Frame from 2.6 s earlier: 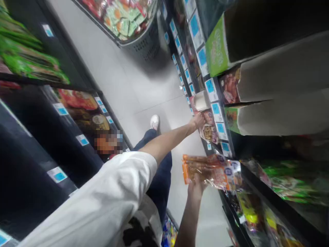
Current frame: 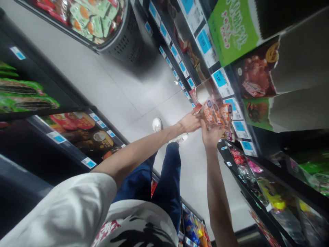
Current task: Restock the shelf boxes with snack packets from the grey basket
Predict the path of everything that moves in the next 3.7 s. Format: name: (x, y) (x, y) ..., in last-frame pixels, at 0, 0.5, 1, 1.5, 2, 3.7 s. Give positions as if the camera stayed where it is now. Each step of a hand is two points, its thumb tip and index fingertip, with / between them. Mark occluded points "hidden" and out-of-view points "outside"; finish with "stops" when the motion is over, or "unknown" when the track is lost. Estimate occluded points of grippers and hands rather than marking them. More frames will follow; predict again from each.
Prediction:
left hand: (200, 125)/(198, 125) (204, 126)/(199, 125) (203, 125)/(197, 125) (202, 123)/(201, 124) (207, 124)/(206, 110) (215, 125)/(208, 104)
right hand: (201, 121)/(214, 116) (209, 122)/(211, 121) (207, 122)/(218, 118) (209, 124)/(218, 119) (214, 122)/(212, 123) (213, 131)/(232, 128)

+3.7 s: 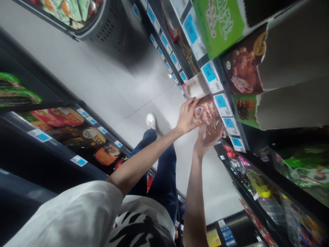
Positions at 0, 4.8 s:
right hand: (203, 127)/(223, 124) (118, 90)/(120, 91)

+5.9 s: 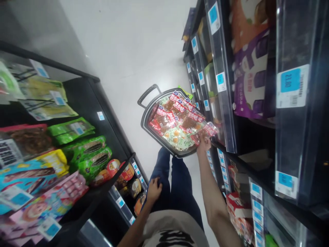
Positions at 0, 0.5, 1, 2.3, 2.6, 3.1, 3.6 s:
bunch of red snack packets: (198, 125) (188, 120) (190, 122) (196, 129) (187, 147) (172, 143) (185, 149)
left hand: (159, 183)/(159, 178) (157, 183)/(157, 178) (157, 182)/(157, 178) (159, 170)/(160, 166) (173, 157)/(167, 141) (169, 155)/(168, 143) (189, 159)/(185, 146)
right hand: (200, 133)/(202, 136) (186, 122)/(187, 125) (189, 126)/(194, 125) (196, 131)/(197, 130) (189, 149)/(190, 149) (178, 144)/(178, 142) (191, 151)/(195, 153)

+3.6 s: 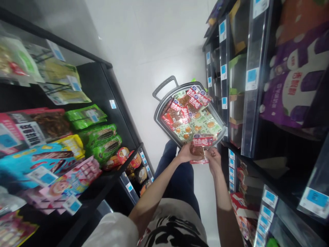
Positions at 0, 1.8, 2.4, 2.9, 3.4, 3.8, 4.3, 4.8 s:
bunch of red snack packets: (200, 149) (159, 165) outside hidden hidden outside outside outside
left hand: (203, 159)/(199, 145) (160, 178)/(159, 165) unknown
right hand: (205, 151)/(209, 153) (181, 141)/(185, 138) unknown

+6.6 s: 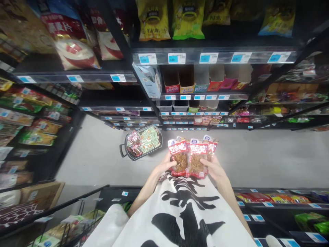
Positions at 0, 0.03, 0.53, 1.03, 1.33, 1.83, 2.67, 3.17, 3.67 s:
bunch of red snack packets: (191, 158) (191, 158) (189, 158) (186, 158) (189, 158) (192, 160) (191, 160) (185, 155) (170, 155)
left hand: (176, 163)/(180, 148) (177, 163)/(181, 148) (186, 159)/(183, 149) (182, 151)/(182, 145) (183, 149)/(185, 143) (190, 145)/(188, 132) (186, 152)/(183, 138) (186, 158)/(180, 140) (169, 168)/(169, 151)
right hand: (198, 161)/(200, 152) (198, 160)/(200, 152) (199, 154)/(199, 151) (187, 156)/(192, 148) (188, 159)/(187, 153) (196, 159)/(188, 158) (189, 163)/(188, 152) (180, 154)/(184, 149) (163, 155)/(169, 149)

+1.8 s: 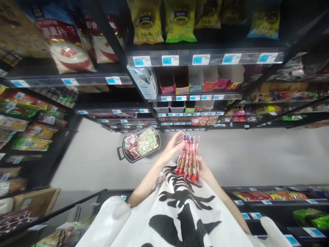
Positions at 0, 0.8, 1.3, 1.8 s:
bunch of red snack packets: (188, 158) (187, 159) (181, 154) (166, 155)
left hand: (185, 143)/(184, 131) (181, 151)/(179, 137) (182, 157)/(176, 140) (166, 168)/(165, 151)
right hand: (192, 157)/(184, 157) (185, 161)/(183, 152) (176, 153)/(180, 148) (159, 155)/(166, 149)

